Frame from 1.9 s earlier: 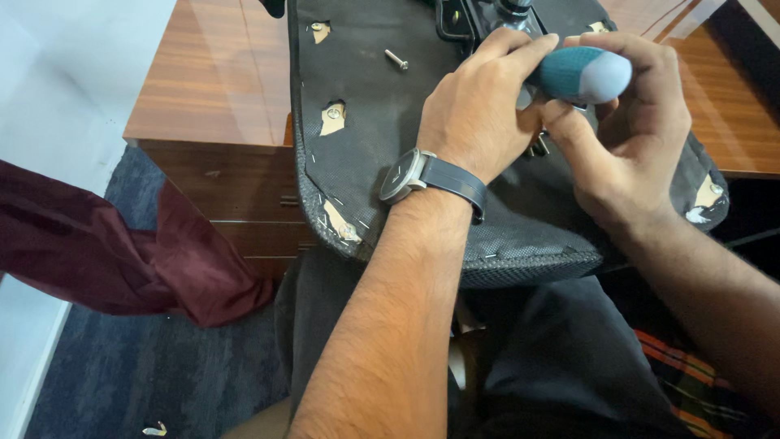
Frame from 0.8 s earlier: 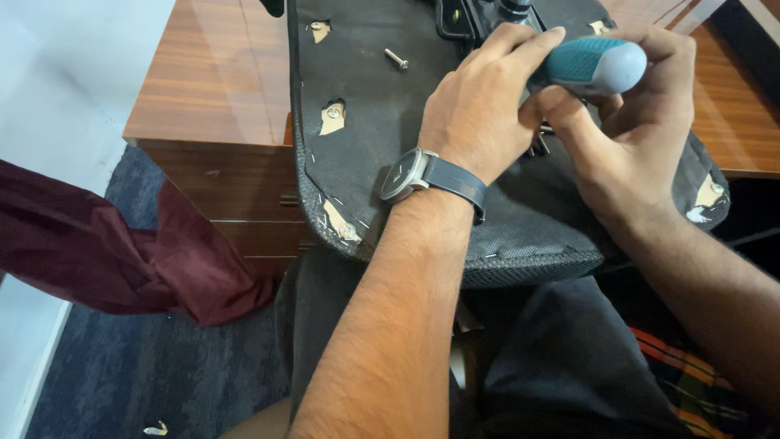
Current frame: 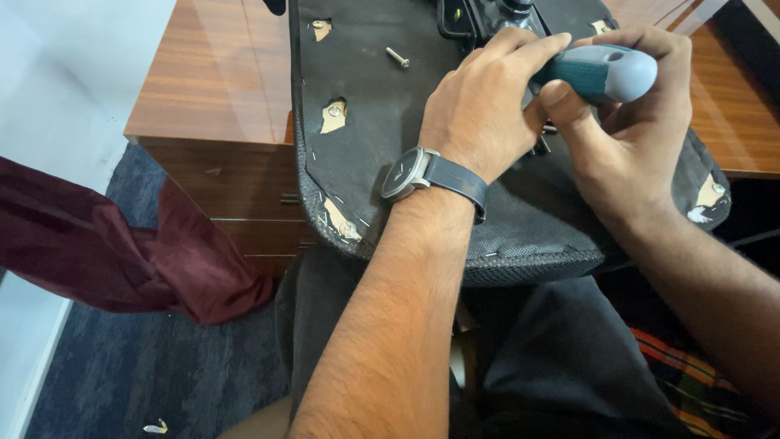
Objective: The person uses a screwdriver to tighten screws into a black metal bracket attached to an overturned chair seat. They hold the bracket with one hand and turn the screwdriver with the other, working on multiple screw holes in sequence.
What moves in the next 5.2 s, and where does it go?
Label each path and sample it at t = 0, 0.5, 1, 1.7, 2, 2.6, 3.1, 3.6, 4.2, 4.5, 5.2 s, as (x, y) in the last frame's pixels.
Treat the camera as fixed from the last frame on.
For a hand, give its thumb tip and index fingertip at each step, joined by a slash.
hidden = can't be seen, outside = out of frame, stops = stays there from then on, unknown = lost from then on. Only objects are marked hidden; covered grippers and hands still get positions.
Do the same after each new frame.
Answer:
teal and grey screwdriver: (583, 72) (593, 78) (570, 77) (576, 74) (576, 81) (592, 66) (580, 71) (643, 56) (617, 60) (597, 88) (578, 135)
left hand: (547, 101)/(566, 35) (563, 107)/(566, 40) (536, 118)/(548, 33) (562, 101)/(560, 32) (545, 112)/(556, 36) (554, 102)/(568, 27) (549, 106)/(561, 35) (430, 42)/(439, 5) (521, 92)/(526, 76) (514, 105)/(518, 96) (509, 108)/(512, 101)
right hand: (550, 96)/(606, 43) (558, 94)/(605, 60) (545, 107)/(580, 58) (545, 103)/(608, 51) (546, 106)/(609, 57) (559, 98)/(609, 46) (548, 98)/(596, 51) (663, 65)/(670, 52) (568, 96)/(625, 38) (533, 110)/(566, 76) (534, 145)/(535, 107)

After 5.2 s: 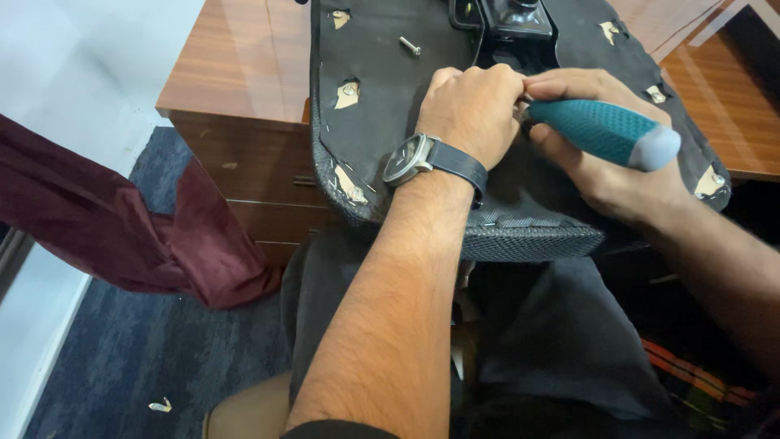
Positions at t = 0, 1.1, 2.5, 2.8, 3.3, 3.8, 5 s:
teal and grey screwdriver: (583, 126) (610, 101) (615, 100) (619, 87) (613, 89) (623, 84) (620, 79)
left hand: (516, 102)/(519, 96) (538, 82)/(542, 58) (531, 95)/(538, 76) (534, 87)/(538, 68) stops
right hand: (539, 136)/(541, 98) (550, 114)/(577, 75) (558, 123)/(578, 62) (559, 111)/(574, 72) (554, 109)/(575, 73) (558, 106)/(571, 73) (564, 112)/(569, 75)

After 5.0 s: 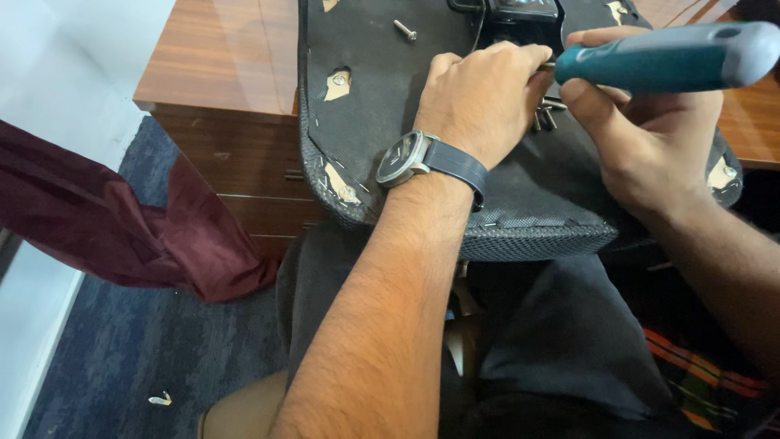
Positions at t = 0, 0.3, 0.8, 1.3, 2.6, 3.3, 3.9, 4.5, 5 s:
teal and grey screwdriver: (636, 63) (635, 76) (638, 78) (640, 74) (633, 71) (635, 67) (629, 73) (633, 77) (632, 80)
left hand: (544, 77)/(547, 55) (544, 78)/(545, 66) (544, 78)/(541, 71) (542, 80)/(543, 64) (544, 76)/(548, 63) (541, 73)/(543, 58) (535, 73)/(542, 55) (546, 77)/(551, 49) (538, 73)/(538, 68)
right hand: (573, 100)/(579, 60) (575, 102)/(594, 49) (571, 104)/(582, 61) (572, 96)/(584, 60) (567, 98)/(585, 62) (569, 96)/(581, 53) (570, 99)/(582, 61) (567, 98)/(600, 56) (564, 104)/(591, 50)

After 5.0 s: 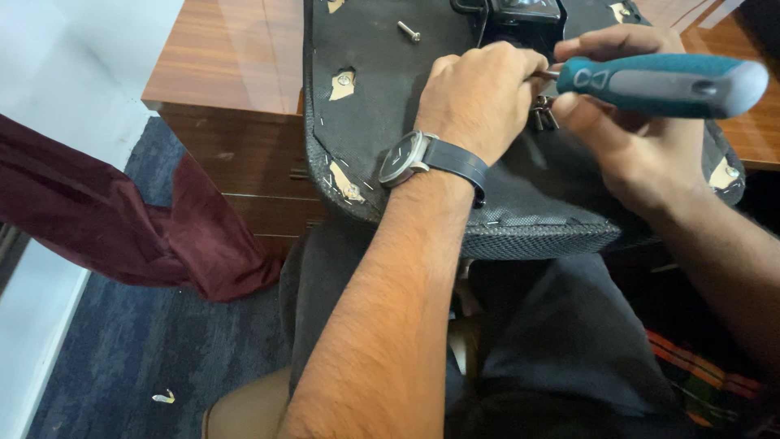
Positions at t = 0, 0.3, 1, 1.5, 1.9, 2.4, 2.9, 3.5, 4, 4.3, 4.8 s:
teal and grey screwdriver: (631, 82) (646, 61) (752, 35) (773, 36) (746, 40) (729, 28) (727, 18) (729, 18) (727, 14) (722, 17) (744, 7)
left hand: (540, 76)/(540, 70) (549, 81)/(553, 51) (609, 102)/(584, 75) (622, 91)/(617, 85) (618, 85)/(612, 85) (617, 85)/(603, 87) (601, 88)/(609, 81) (598, 84)/(598, 88) (597, 84)/(598, 94) (601, 87)/(602, 92) (615, 77)/(596, 90)
right hand: (565, 105)/(592, 52) (583, 93)/(593, 52) (728, 50)/(732, 32) (742, 58)/(757, 30) (700, 58)/(731, 24) (679, 59)/(717, 21) (700, 58)/(657, 57) (640, 65)/(645, 58) (643, 66)/(632, 54) (637, 72)/(635, 66) (656, 65)/(643, 57)

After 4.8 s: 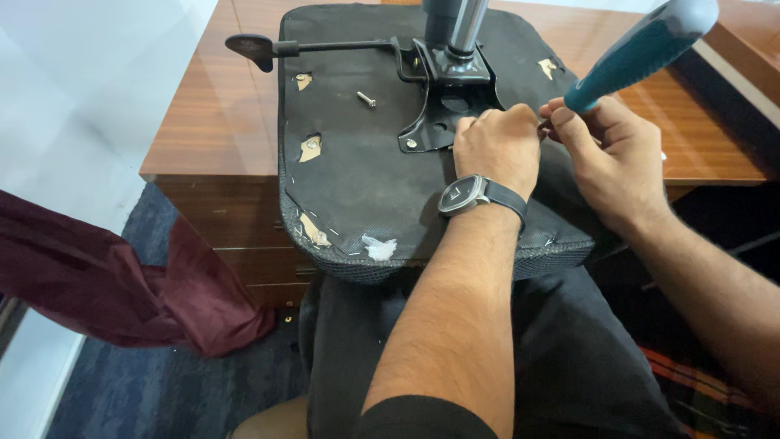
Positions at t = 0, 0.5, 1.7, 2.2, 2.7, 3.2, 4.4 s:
teal and grey screwdriver: (612, 71) (611, 81) (613, 58) (605, 71) (596, 74) (598, 75) (606, 75)
left hand: (537, 124)/(525, 135) (527, 144)/(528, 143) (535, 127)/(529, 134) (532, 130)/(531, 131) (535, 132)/(530, 134) (537, 137)/(532, 145) (538, 130)/(527, 135)
right hand: (561, 114)/(552, 108) (552, 111)/(551, 112) (569, 99)/(565, 94) (565, 104)/(553, 101) (550, 113)/(551, 108) (559, 114)/(548, 103) (555, 105)/(557, 105)

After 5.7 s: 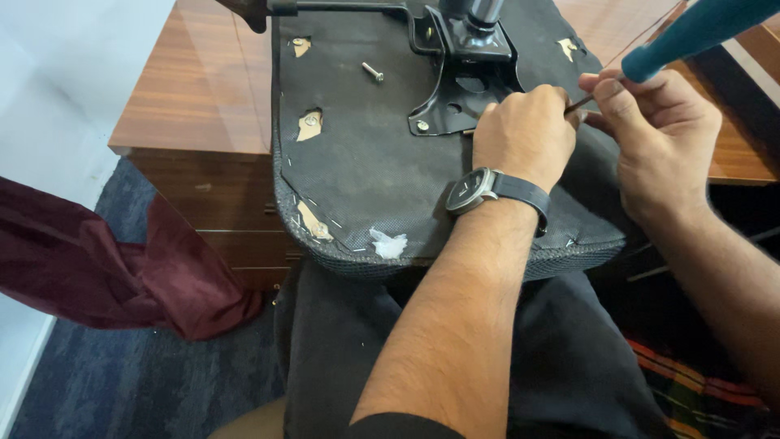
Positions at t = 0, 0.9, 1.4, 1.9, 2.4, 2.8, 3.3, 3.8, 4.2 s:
teal and grey screwdriver: (664, 49) (674, 40) (666, 43) (657, 60) (648, 54) (630, 68) (625, 78) (537, 65) (532, 81)
left hand: (577, 112)/(559, 118) (569, 111)/(561, 115) (561, 113)/(559, 118) (566, 122)/(560, 122) (565, 121)/(561, 119) (563, 111)/(559, 116) (513, 81)/(512, 90) (426, 71)/(415, 58) (363, 94)/(367, 50)
right hand: (611, 88)/(605, 82) (615, 86)/(606, 73) (618, 90)/(600, 84) (599, 90)/(585, 84) (597, 99)/(594, 91) (583, 102)/(575, 95) (559, 102)/(578, 56) (508, 86)/(531, 35) (507, 94)/(521, 57)

